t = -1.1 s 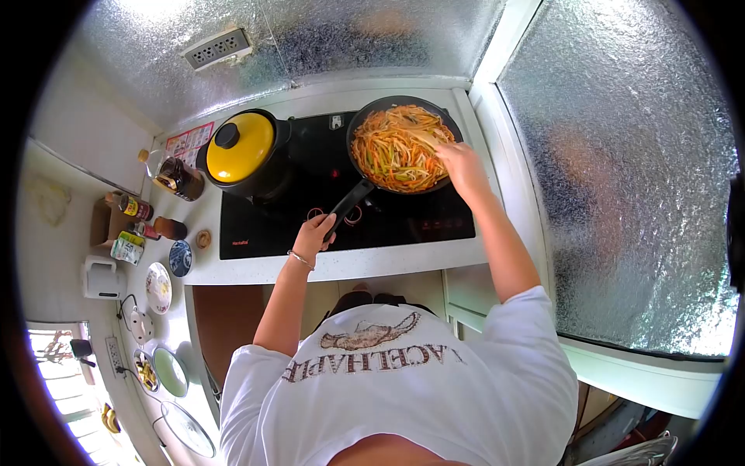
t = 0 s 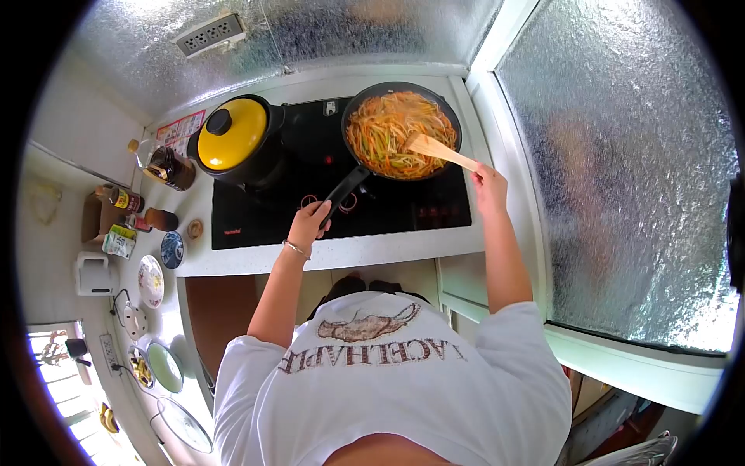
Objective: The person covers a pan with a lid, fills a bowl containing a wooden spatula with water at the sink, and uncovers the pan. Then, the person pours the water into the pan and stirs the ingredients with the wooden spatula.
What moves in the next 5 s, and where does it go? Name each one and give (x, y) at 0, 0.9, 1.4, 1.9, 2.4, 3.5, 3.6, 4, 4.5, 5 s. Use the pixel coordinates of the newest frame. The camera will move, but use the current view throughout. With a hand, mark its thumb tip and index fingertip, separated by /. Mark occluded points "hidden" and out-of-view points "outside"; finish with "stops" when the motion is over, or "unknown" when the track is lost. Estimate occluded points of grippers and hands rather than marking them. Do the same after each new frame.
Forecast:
wooden spatula: (442, 151) (444, 152) (435, 157) (431, 159) (428, 161) (464, 140) (470, 138) (429, 128) (175, 320) (163, 380)
left hand: (330, 201)/(333, 209) (330, 203)/(334, 210) (331, 202)/(334, 210) (332, 201)/(334, 210) (332, 206)/(334, 216) (341, 210)/(347, 221) (349, 214)/(355, 224) (352, 219)/(357, 223) (264, 328)/(268, 320) (208, 426)/(212, 419)
right hand: (478, 163)/(475, 163) (478, 178)/(474, 174) (464, 184)/(464, 176) (455, 196)/(457, 195) (450, 203)/(453, 203) (465, 185)/(468, 182) (469, 184)/(470, 180) (442, 174)/(441, 172) (221, 345)/(224, 343) (173, 380)/(178, 380)

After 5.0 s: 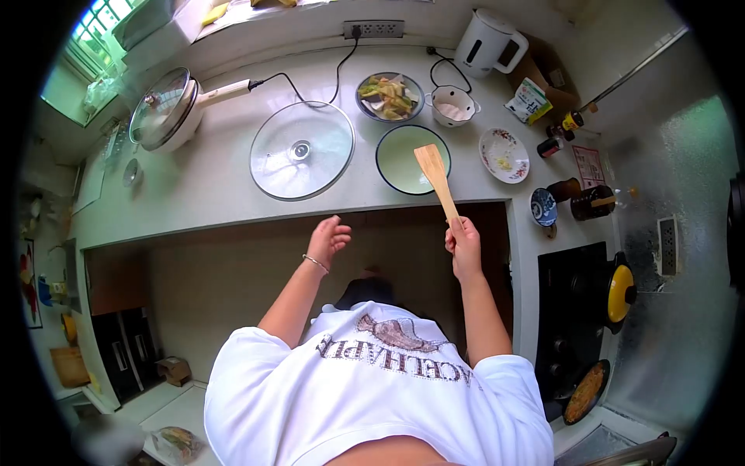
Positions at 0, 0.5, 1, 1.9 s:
left hand: (336, 217)/(342, 220) (283, 211)/(297, 210) (280, 198)/(285, 200) (264, 175)/(271, 178)
right hand: (456, 217)/(452, 223) (468, 198)/(445, 202) (343, 198)/(337, 200) (314, 146)/(304, 147)

